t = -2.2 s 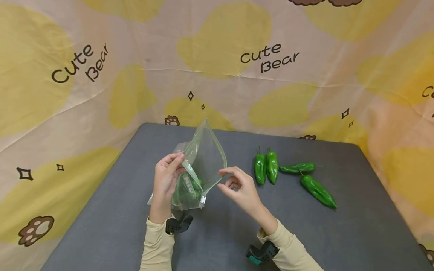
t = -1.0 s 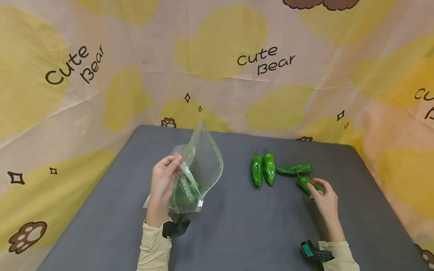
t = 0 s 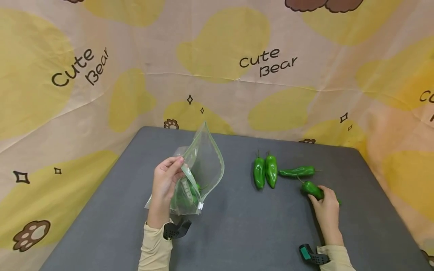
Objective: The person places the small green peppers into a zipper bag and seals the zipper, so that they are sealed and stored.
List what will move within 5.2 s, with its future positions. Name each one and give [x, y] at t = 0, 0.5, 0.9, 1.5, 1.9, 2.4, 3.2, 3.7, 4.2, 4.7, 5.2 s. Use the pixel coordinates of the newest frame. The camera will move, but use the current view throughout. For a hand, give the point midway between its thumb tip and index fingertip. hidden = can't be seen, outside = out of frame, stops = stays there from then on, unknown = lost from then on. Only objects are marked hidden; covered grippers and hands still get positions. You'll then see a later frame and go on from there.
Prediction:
plump green pepper: [317, 193] [318, 191] [307, 189] [301, 188] [292, 182] [281, 184] [252, 173] [246, 171] [246, 170] [233, 176] [202, 178]
right hand: [313, 191] [315, 190] [304, 190] [300, 187] [292, 185] [282, 181] [255, 170] [252, 170] [253, 173] [236, 178] [234, 182]

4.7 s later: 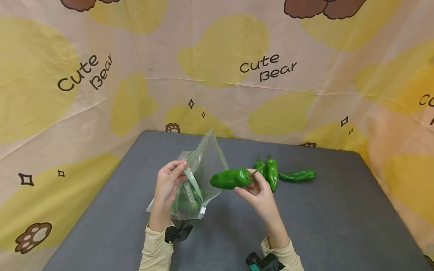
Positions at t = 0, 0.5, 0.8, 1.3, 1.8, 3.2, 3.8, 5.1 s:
plump green pepper: [231, 179] [200, 181] [199, 179] [197, 175] [204, 188] stops
long green pepper: [259, 168] [259, 168] [259, 168] [259, 168] [259, 168] [259, 171] [254, 176] [271, 160]
right hand: [235, 182] [233, 186] [236, 183] [248, 175] [256, 174] [258, 183] [264, 174] [285, 166]

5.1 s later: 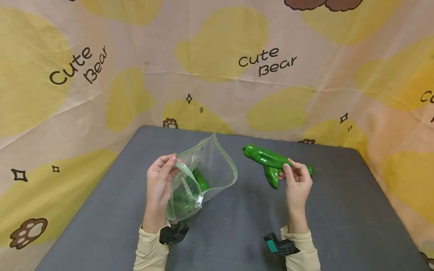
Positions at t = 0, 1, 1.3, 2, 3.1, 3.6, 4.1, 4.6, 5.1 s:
long green pepper: [266, 157] [248, 170] [239, 175] [222, 178] [214, 186] stops
bright green pepper: [272, 174] [272, 174] [272, 174] [272, 174] [272, 174] [272, 174] [270, 169] [271, 168] [275, 161]
right hand: [283, 163] [268, 171] [258, 173] [236, 174] [272, 168] [279, 176] [273, 181] [274, 181] [276, 175]

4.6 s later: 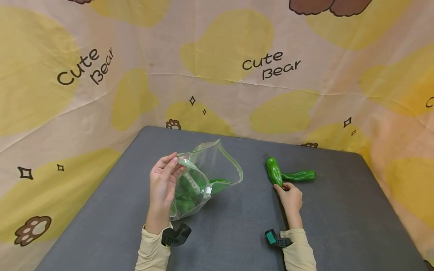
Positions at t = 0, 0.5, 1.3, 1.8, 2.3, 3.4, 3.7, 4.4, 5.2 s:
bright green pepper: [274, 172] [277, 165] [299, 157] [300, 165] [285, 171] [278, 171] [237, 166] [214, 174] [211, 181]
right hand: [276, 185] [278, 178] [286, 168] [290, 168] [280, 166] [278, 158] [248, 157] [221, 164] [218, 168]

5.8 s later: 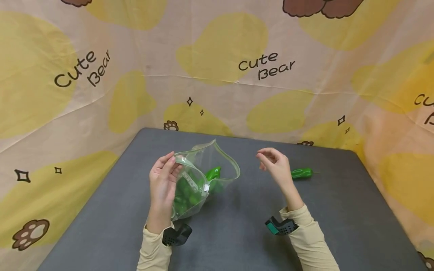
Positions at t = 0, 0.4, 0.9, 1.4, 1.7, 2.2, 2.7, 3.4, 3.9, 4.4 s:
slender wrinkled green pepper: [297, 173] [297, 173] [294, 174] [288, 165] [283, 165] [272, 159] [261, 154] [246, 164] [221, 167] [209, 168]
left hand: [171, 156] [165, 154] [164, 155] [161, 155] [166, 155] [171, 156] [175, 157] stops
right hand: [255, 155] [284, 157] [293, 175] [287, 169] [280, 167] [270, 159] [260, 150] [236, 151] [217, 158] [208, 168]

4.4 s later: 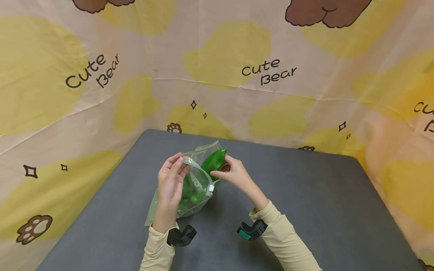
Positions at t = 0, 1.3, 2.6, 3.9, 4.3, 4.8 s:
clear zipper bag with green print: [191, 183] [193, 183] [199, 191] [204, 195] stops
right hand: [210, 169] [227, 164] [237, 212] [248, 236] [249, 223] [249, 195]

